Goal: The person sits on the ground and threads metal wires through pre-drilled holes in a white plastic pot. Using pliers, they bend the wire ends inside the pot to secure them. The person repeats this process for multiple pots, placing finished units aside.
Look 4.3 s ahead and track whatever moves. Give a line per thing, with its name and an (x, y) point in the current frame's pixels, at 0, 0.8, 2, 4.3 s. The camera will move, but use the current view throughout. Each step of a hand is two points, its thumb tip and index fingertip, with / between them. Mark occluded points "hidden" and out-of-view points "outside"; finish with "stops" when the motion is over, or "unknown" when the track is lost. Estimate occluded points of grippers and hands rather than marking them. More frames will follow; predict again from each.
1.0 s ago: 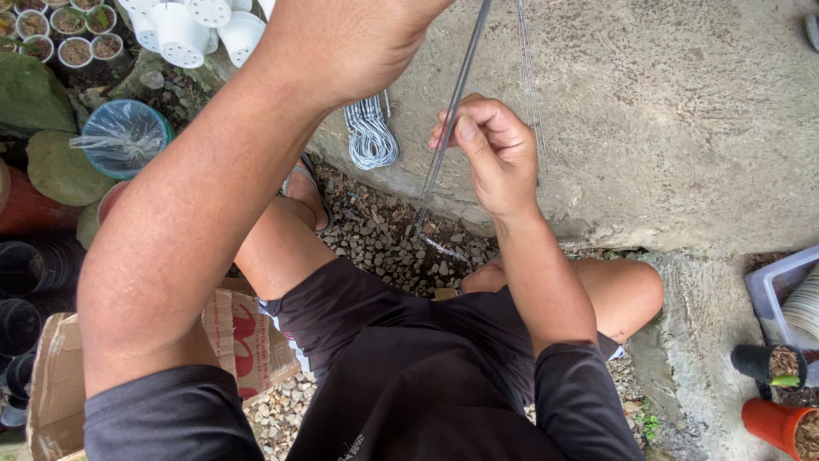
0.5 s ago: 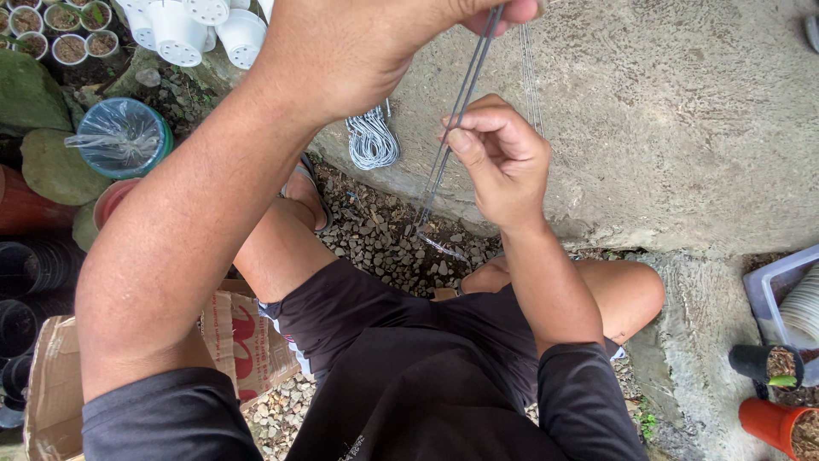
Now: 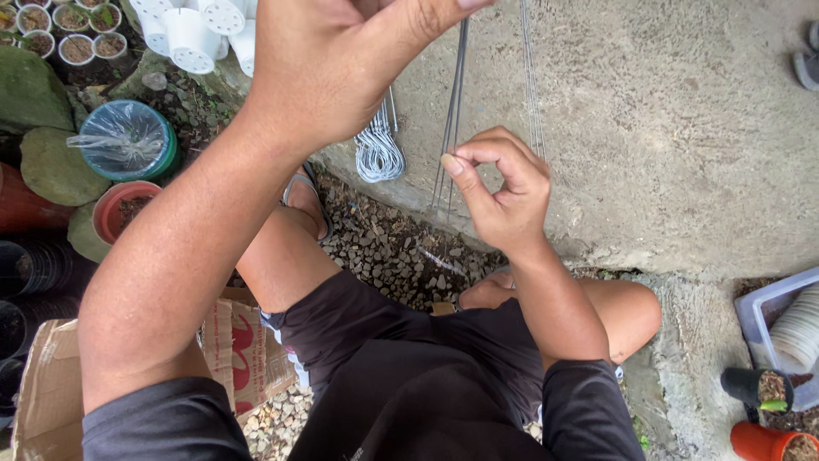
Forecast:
three-strand metal wire hanger with hook: (454, 102) (384, 50) (404, 100) hidden
left hand: outside outside (414, 49)/(422, 32) unknown
right hand: (448, 156)/(459, 158) (431, 140)/(436, 140) (406, 146)/(421, 148) (432, 223)/(449, 190)

